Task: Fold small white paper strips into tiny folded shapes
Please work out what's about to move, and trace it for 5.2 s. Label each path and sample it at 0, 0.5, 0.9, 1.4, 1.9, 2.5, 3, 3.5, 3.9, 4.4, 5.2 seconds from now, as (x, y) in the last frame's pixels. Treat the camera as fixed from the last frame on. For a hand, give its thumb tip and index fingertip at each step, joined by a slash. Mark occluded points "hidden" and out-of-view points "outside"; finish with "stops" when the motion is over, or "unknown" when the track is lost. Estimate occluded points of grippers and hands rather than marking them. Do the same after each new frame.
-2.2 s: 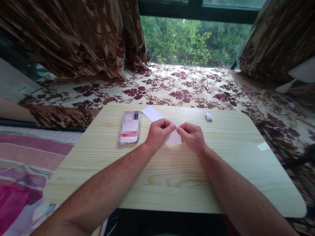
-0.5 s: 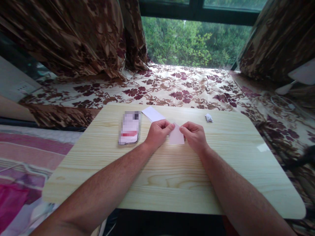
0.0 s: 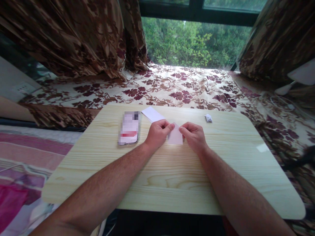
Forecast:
small folded white paper: (175, 134) (176, 133) (177, 131) (175, 132) (176, 138) (176, 139) (176, 141) (175, 141) (176, 141) (174, 128) (177, 126)
left hand: (176, 125)/(170, 131) (174, 125)/(170, 130) (170, 120)/(171, 129) (175, 125)/(173, 130) (179, 131)/(175, 136) (179, 131)/(177, 136) (177, 130)/(177, 135) (176, 131)/(175, 136) (177, 131)/(175, 136) (171, 122)/(171, 124) (173, 126)/(171, 122)

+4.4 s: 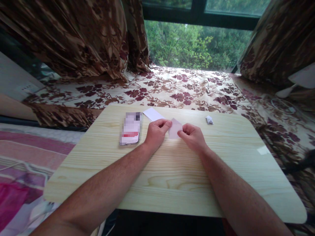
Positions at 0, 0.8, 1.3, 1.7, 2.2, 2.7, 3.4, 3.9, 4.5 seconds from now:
left hand: (172, 123)/(173, 125) (174, 128)/(172, 123) (177, 130)/(176, 125) (177, 129)/(177, 124) (175, 126)/(173, 126) (173, 126)/(173, 123) (171, 125)/(173, 124) (176, 128)/(175, 121) (176, 129)/(175, 120)
right hand: (178, 131)/(181, 134) (182, 127)/(179, 129) (181, 127)/(179, 127) (181, 127)/(179, 127) (181, 127)/(180, 125) (180, 130)/(175, 126) (179, 133)/(174, 129) (181, 129)/(178, 128) (178, 133)/(179, 135)

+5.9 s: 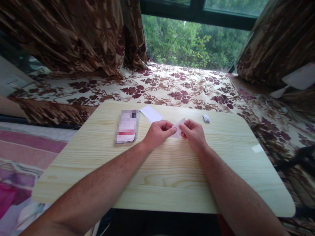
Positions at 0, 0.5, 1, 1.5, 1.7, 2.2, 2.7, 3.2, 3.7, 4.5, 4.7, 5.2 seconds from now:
left hand: (178, 130)/(175, 130) (178, 129)/(174, 131) (177, 129)/(174, 131) (176, 128)/(172, 132) (176, 129)/(172, 132) (176, 129)/(172, 133) (176, 130)/(172, 133) (176, 130)/(172, 133) (174, 131)/(172, 134) (173, 130)/(170, 134) (174, 129)/(170, 133) (173, 128)/(169, 131)

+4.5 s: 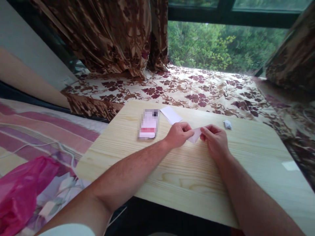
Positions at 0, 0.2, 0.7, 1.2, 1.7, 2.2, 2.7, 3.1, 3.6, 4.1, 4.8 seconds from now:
small folded white paper: (195, 135) (196, 134) (195, 132) (195, 131) (194, 131) (193, 128) (192, 127) (192, 124) (195, 130) (197, 132) (196, 133)
left hand: (194, 132)/(191, 135) (195, 131)/(191, 134) (194, 130)/(189, 133) (194, 129)/(189, 132) (193, 129)/(189, 132) (192, 127)/(188, 130) (191, 125)/(187, 129) (191, 124)/(187, 128) (195, 128)/(189, 132) (198, 130)/(194, 133) (194, 130)/(193, 132)
right hand: (201, 128)/(203, 133) (202, 127)/(203, 132) (198, 128)/(198, 134) (197, 128)/(199, 134) (195, 131)/(197, 137) (194, 132)/(195, 138) (194, 132)/(195, 138) (194, 133)/(194, 139) (197, 131)/(199, 137) (200, 128)/(204, 134) (199, 129)/(204, 135)

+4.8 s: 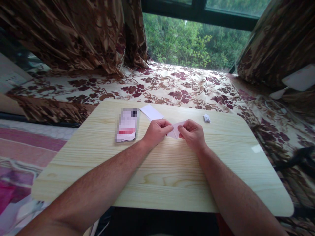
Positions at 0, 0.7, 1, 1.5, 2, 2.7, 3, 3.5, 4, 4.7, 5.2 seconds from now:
right hand: (178, 126)/(183, 131) (179, 130)/(176, 130) (179, 131)/(176, 130) (177, 130)/(175, 130) (177, 127)/(178, 129) (175, 129)/(175, 133) (176, 128)/(176, 131) (177, 128)/(177, 131) (177, 128)/(177, 131) (177, 129)/(178, 133) (178, 129)/(179, 133)

